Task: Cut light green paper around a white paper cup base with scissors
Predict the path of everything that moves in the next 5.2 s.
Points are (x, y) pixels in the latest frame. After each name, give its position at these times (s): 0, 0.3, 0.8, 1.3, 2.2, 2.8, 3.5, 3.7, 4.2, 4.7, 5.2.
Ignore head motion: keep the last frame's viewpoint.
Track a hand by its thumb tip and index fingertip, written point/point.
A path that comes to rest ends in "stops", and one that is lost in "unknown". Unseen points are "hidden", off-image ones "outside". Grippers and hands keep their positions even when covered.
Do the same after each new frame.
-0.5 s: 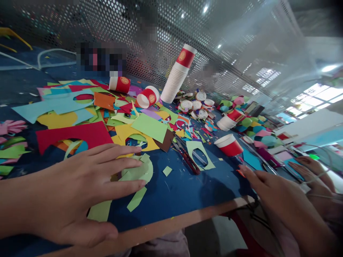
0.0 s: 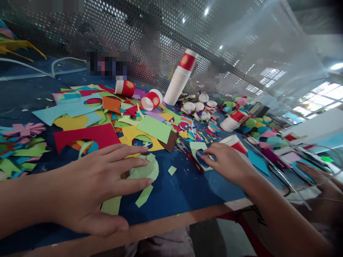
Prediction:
left hand: (121, 214)/(152, 184) (122, 215)/(152, 183) (126, 213)/(152, 183) (125, 220)/(153, 184) (126, 219)/(153, 184) (126, 220)/(153, 183) (129, 222)/(152, 184) (129, 223)/(152, 183) (130, 223)/(152, 184) (132, 221)/(153, 183) (132, 220)/(153, 184)
right hand: (203, 154)/(204, 158) (203, 154)/(206, 159) (187, 148)/(192, 154) (178, 173)/(175, 172) (173, 166)/(175, 169) (190, 160)/(197, 171) (265, 130)/(272, 139) (263, 132)/(267, 138) (176, 170)/(170, 167) (179, 169)/(180, 171) (162, 167)/(158, 168)

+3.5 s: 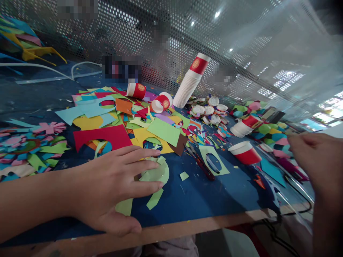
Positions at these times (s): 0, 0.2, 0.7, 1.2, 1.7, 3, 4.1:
small light green paper piece: (184, 176) (184, 176) (183, 175) (186, 175) hidden (167, 170) (164, 173)
left hand: (141, 224)/(162, 188) (141, 225)/(163, 187) (141, 225)/(163, 187) (144, 223)/(164, 187) (144, 222)/(164, 187) (147, 225)/(162, 190) (145, 234)/(159, 190)
right hand: (282, 138)/(291, 148) (280, 140)/(284, 146) (185, 174)/(179, 171) (189, 174)/(190, 175) (173, 170)/(169, 172) (169, 171)/(168, 146) (181, 196)/(171, 193)

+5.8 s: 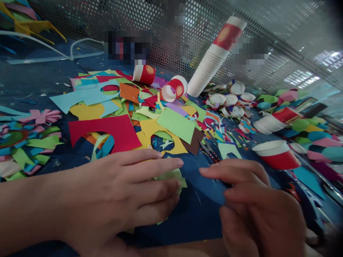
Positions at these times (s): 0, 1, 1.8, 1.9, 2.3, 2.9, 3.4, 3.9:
white cup base with light green paper: (168, 181) (167, 181) (164, 182) (164, 186) (170, 173) (175, 165) (174, 160) (174, 161)
left hand: (151, 256)/(180, 205) (148, 256)/(178, 205) (149, 254)/(173, 196) (153, 230)/(175, 185) (158, 177)/(159, 174) (174, 172)/(160, 153) (168, 168)/(156, 146) (168, 172)/(157, 148)

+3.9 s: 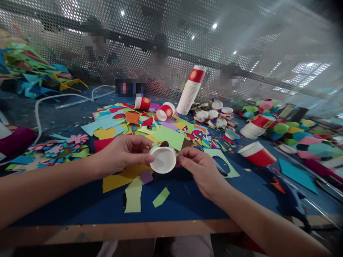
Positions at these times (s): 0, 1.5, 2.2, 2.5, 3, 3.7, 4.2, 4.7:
white cup base with light green paper: (163, 159) (166, 167) (165, 172) (163, 170) (163, 170) (161, 172) (165, 168) (164, 175)
left hand: (158, 163)/(152, 152) (159, 172)/(157, 161) (162, 174)/(160, 165) (163, 169)/(159, 158) (162, 168)/(159, 157) (160, 169)/(160, 161) (162, 165)/(157, 156) (161, 165)/(157, 153)
right hand: (176, 158)/(176, 160) (174, 157)/(172, 153) (174, 156)/(174, 157) (173, 155)/(174, 158) (173, 155)/(174, 158) (172, 158)/(172, 160) (204, 137)/(199, 136) (198, 145)/(203, 147)

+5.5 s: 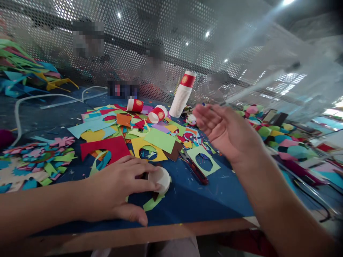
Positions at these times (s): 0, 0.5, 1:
clear ballpoint pen: (244, 92) (194, 162) (181, 163)
left hand: (146, 227)/(162, 189) (134, 225)/(160, 185) (129, 219)/(160, 186)
right hand: (208, 106)/(208, 108) (169, 159)/(175, 165) (157, 167)/(162, 171)

